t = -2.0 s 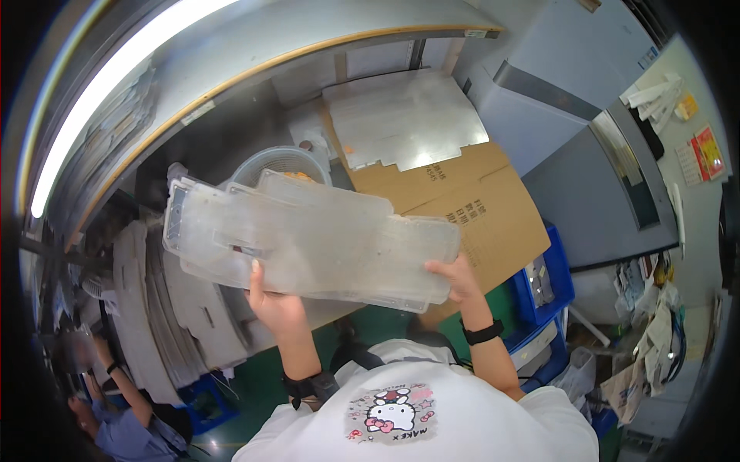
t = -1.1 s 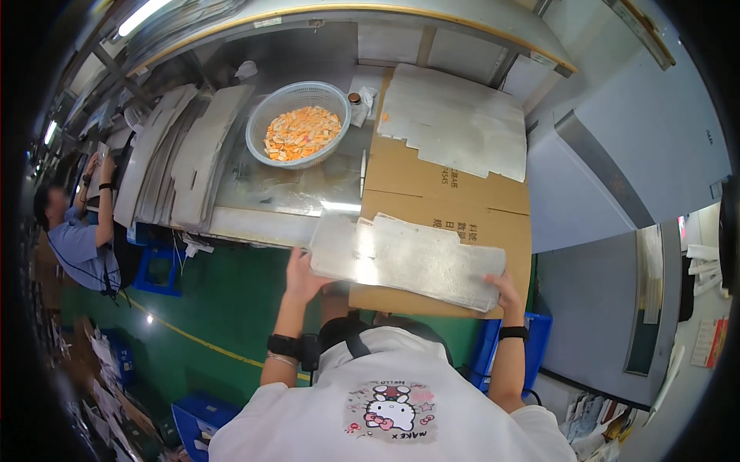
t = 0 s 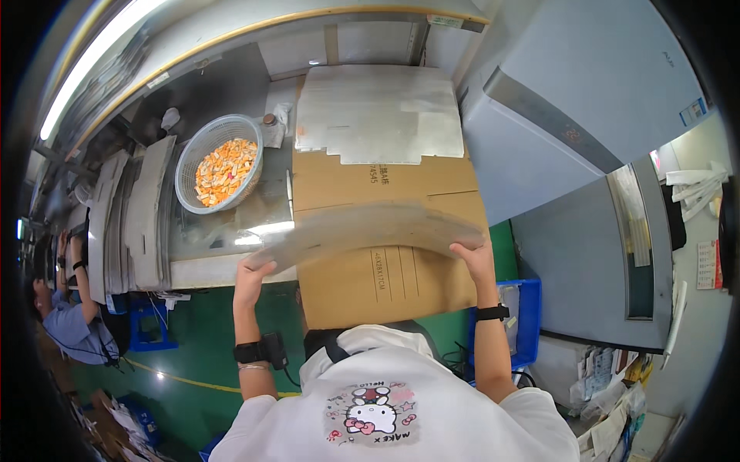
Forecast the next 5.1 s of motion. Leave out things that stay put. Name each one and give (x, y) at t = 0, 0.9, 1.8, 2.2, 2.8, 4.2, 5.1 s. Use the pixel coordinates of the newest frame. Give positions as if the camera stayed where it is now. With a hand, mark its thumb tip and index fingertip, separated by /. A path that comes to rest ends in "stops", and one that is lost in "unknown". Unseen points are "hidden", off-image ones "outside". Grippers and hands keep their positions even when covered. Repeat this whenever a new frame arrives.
stack of translucent die-cut plastic sheets: (370, 228) (370, 241) (375, 244) (373, 260) (364, 255) (377, 253) (380, 248)
left hand: (271, 261)/(273, 252) (261, 247)/(270, 252) (284, 272)/(283, 251) (281, 274)/(284, 262) (267, 278)/(270, 252) (347, 264)/(357, 250) (348, 261)/(357, 247)
right hand: (451, 246)/(458, 229) (477, 216)/(469, 226) (448, 250)/(446, 236) (448, 249)/(448, 241) (441, 252)/(440, 243) (462, 259)/(470, 243) (455, 257)/(456, 250)

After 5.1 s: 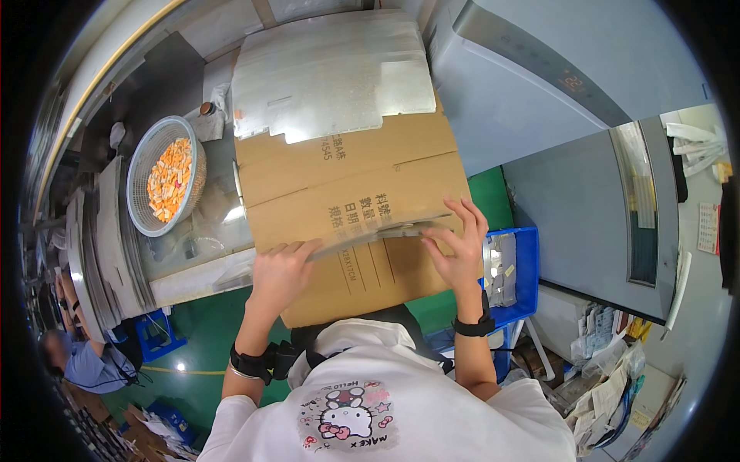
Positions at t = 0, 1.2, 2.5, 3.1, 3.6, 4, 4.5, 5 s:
stack of translucent die-cut plastic sheets: (339, 244) (340, 242) (288, 260) (324, 238) (312, 230) (305, 229) (321, 218) (324, 219)
left hand: (306, 263)/(314, 245) (309, 262)/(318, 244) (340, 239)/(342, 238) (337, 244)/(340, 237) (301, 239)/(294, 225) (238, 246)/(232, 241) (225, 249)/(221, 230) (244, 262)/(237, 242)
right hand: (431, 240)/(431, 235) (405, 229)/(400, 222) (152, 184)/(151, 180) (356, 222)/(348, 186) (416, 209)/(418, 203) (413, 212)/(416, 203) (426, 221)/(433, 208) (415, 213)/(418, 198)

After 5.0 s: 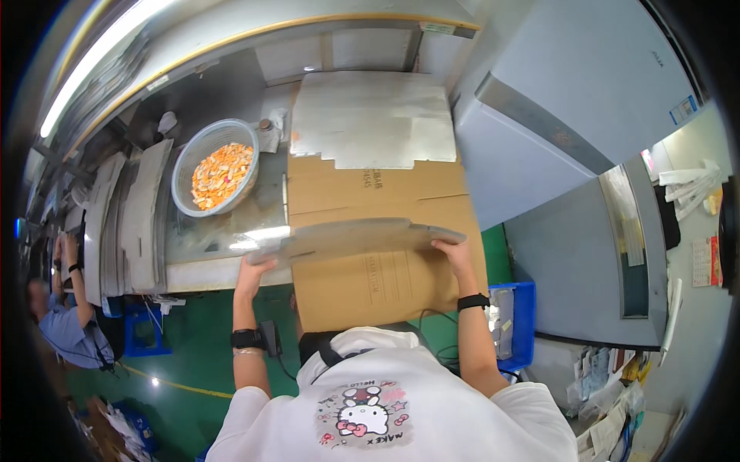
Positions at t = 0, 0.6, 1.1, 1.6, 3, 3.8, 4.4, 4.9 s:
stack of translucent die-cut plastic sheets: (356, 238) (357, 237) (368, 283) (367, 285) (369, 272) stops
left hand: (274, 264)/(271, 246) (271, 271)/(273, 258) (269, 296)/(281, 284) (257, 281)/(273, 277) (285, 273)/(282, 263) stops
right hand: (433, 243)/(436, 231) (440, 243)/(444, 228) (448, 264)/(445, 259) (457, 258)/(449, 255) (432, 265)/(443, 255) (416, 267)/(414, 259) (425, 264)/(428, 250) (434, 266)/(461, 256)

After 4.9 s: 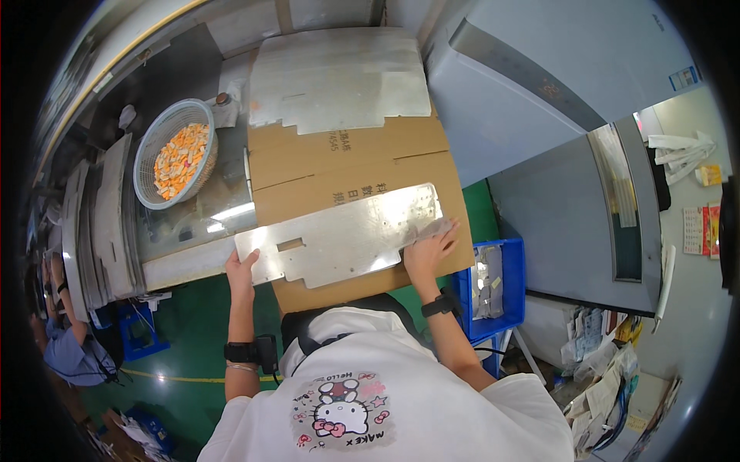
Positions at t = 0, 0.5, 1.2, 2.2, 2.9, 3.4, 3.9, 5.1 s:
left hand: (256, 252)/(253, 243) (257, 250)/(253, 240) (257, 252)/(253, 242) (273, 257)/(270, 238) (267, 243)/(274, 235) (262, 261)/(260, 244) (248, 265)/(250, 247) (254, 271)/(259, 258)
right hand: (414, 230)/(442, 217) (409, 230)/(422, 209) (395, 217)/(401, 208) (212, 161)/(214, 155) (406, 154)/(415, 144) (435, 195)/(442, 193) (451, 210)/(448, 199) (448, 216)/(446, 206)

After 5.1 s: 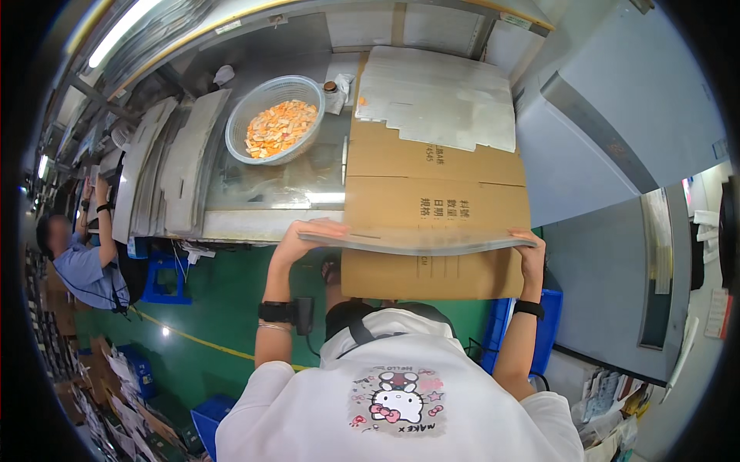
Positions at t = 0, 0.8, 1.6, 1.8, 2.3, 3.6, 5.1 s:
stack of translucent die-cut plastic sheets: (416, 243) (413, 242) (418, 213) (424, 217) (421, 219) (194, 165) (188, 148)
left hand: (331, 246)/(340, 235) (329, 252)/(320, 234) (342, 242)/(341, 225) (343, 247)/(344, 225) (340, 236)/(344, 225) (190, 228)/(192, 227) (150, 154)/(160, 144)
right hand: (512, 245)/(512, 235) (510, 243)/(507, 232) (498, 233)/(503, 222) (497, 235)/(502, 219) (500, 235)/(505, 224) (224, 105)/(228, 82) (135, 47)/(172, 6)

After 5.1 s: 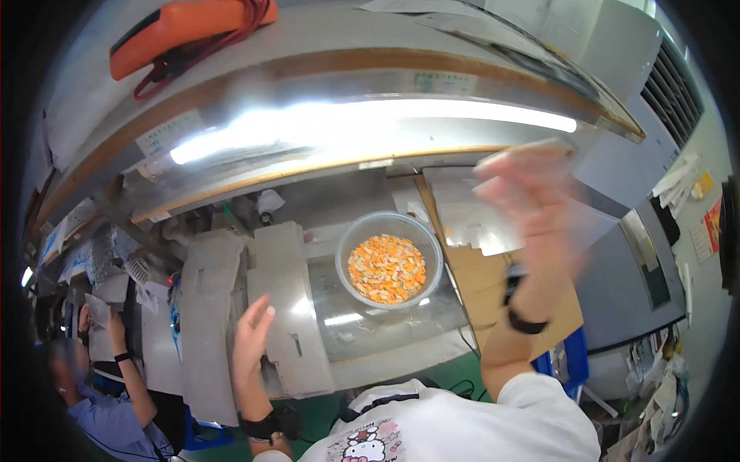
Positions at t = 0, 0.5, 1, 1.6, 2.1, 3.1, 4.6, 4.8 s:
stack of translucent plastic sheets with orange spot: (480, 225) (480, 225) (480, 225) (480, 225) (495, 230) (500, 240) (494, 259) (490, 257)
left hand: (274, 314)/(267, 296) (395, 344)/(415, 301) (476, 258)/(462, 245) (441, 209)/(429, 206) (453, 208)/(426, 208) (469, 245)/(457, 232) (486, 282)/(476, 263) (490, 291)/(480, 273)

